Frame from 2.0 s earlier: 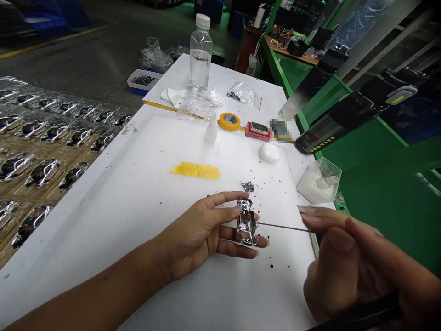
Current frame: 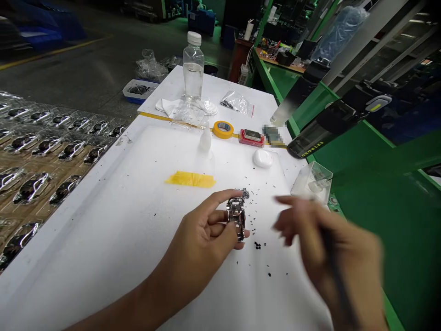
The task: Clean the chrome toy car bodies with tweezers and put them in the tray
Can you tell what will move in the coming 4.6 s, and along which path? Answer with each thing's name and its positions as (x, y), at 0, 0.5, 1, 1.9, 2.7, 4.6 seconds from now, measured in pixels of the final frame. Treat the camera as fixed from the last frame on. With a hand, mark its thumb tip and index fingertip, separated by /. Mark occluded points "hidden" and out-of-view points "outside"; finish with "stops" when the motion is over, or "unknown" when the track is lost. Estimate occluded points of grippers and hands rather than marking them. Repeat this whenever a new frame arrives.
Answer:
chrome toy car body: (236, 218) (236, 210) (236, 212) (244, 220) (218, 218) (220, 237)
black tweezers: (336, 274) (263, 261) (262, 262) (281, 271) (331, 287) (281, 178)
left hand: (243, 220)/(240, 195) (238, 223)/(240, 193) (239, 224)/(245, 202) (237, 223)/(245, 189) (216, 202)/(228, 197) (246, 230)/(241, 267)
right hand: (299, 205)/(282, 207) (236, 226)/(238, 234) (239, 226)/(239, 237) (251, 232)/(252, 219) (289, 258)/(278, 254) (249, 174)/(261, 178)

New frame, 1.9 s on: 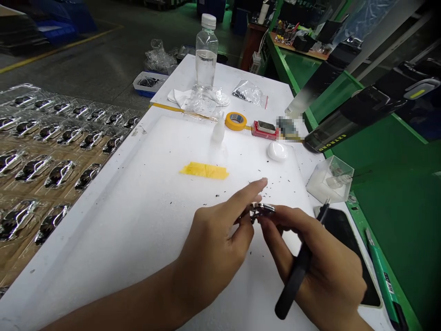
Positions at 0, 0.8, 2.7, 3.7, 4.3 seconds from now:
chrome toy car body: (260, 211) (232, 208) (236, 226) (256, 261) (238, 194)
black tweezers: (302, 262) (350, 282) (306, 168) (215, 157) (332, 244)
left hand: (253, 213)/(262, 180) (230, 192)/(242, 188) (265, 220)/(258, 255) (288, 305)/(282, 280) (235, 183)/(234, 169)
right hand: (267, 223)/(270, 210) (304, 251)/(292, 247) (269, 163)/(280, 168) (184, 160)/(202, 168) (290, 220)/(298, 232)

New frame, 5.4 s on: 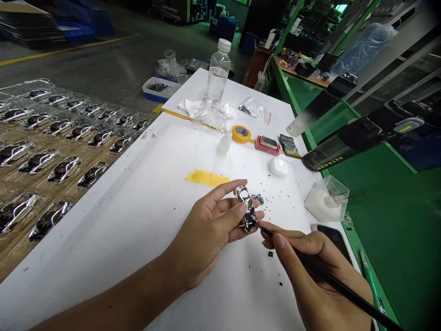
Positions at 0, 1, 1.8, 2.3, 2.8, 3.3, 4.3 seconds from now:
black tweezers: (324, 274) (319, 278) (312, 274) (316, 276) (312, 279) (309, 281) (307, 282)
left hand: (247, 200)/(245, 182) (248, 199)/(246, 180) (252, 205)/(253, 181) (261, 214)/(261, 186) (245, 200)/(245, 181) stops
right hand: (272, 240)/(278, 249) (274, 242)/(284, 252) (271, 241)/(278, 246) (272, 241)/(278, 243) (279, 242)/(286, 256) (276, 246)/(285, 252) (270, 244)/(279, 250)

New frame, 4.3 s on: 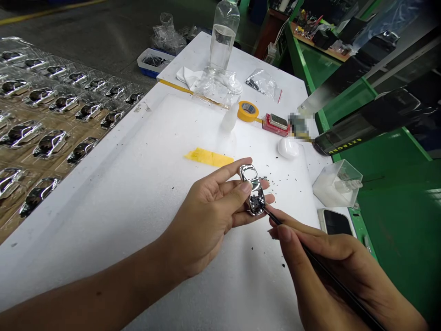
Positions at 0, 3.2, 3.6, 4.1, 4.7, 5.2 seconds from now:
chrome toy car body: (252, 189) (271, 211) (283, 224) hidden hidden hidden
black tweezers: (322, 268) (440, 216) outside (385, 306) (350, 283) (276, 231)
thin metal applicator rod: hidden (395, 184) (353, 179) stops
left hand: (252, 181)/(251, 160) (287, 212)/(275, 201) (299, 226)/(276, 188) (256, 223)/(267, 211) (276, 217)/(279, 174) (270, 199)/(272, 161)
right hand: (279, 227)/(289, 234) outside (357, 244)/(324, 216) unknown

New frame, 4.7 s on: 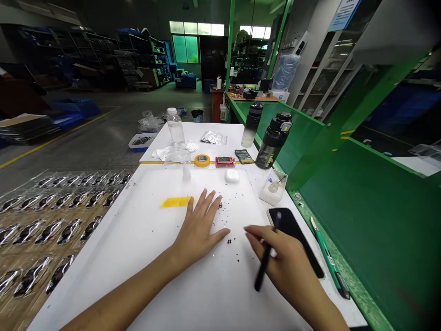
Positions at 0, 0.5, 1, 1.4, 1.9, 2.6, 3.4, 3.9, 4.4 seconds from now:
black tweezers: (267, 253) (236, 240) (250, 233) (252, 230) (259, 231) (253, 251) (255, 272) (275, 274) (268, 267)
left hand: (228, 229)/(222, 198) (223, 217)/(218, 191) (232, 221)/(229, 192) (236, 223)/(234, 195) (220, 232)/(222, 234) (236, 261)/(232, 234) (220, 250)/(220, 227) (205, 257)/(214, 253) (202, 240)/(211, 244)
right hand: (251, 240)/(243, 234) (227, 231)/(229, 233) (244, 222)/(247, 228) (243, 222)/(245, 224) (249, 209)/(256, 229) (243, 237)/(241, 238) (246, 257)/(235, 253) (259, 259)/(255, 258) (254, 255)/(253, 256)

